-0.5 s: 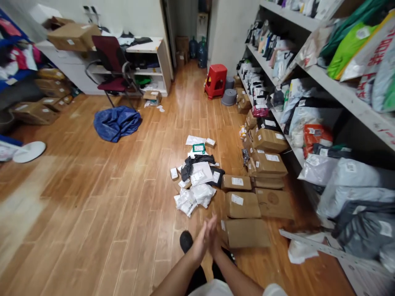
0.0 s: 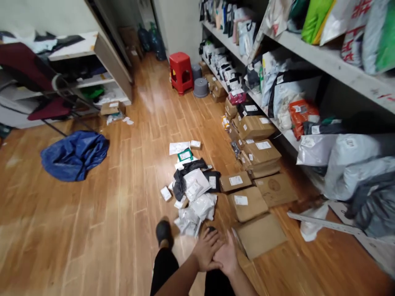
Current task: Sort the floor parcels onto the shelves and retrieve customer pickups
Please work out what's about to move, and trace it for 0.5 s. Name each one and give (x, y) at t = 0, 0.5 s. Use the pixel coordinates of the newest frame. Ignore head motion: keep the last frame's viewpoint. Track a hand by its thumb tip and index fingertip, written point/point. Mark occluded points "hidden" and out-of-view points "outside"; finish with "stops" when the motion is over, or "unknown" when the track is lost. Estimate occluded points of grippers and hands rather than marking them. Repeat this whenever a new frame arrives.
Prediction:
left hand: (222, 265)/(226, 240) (184, 187)/(184, 184)
right hand: (227, 229)/(211, 233) (189, 186)/(194, 180)

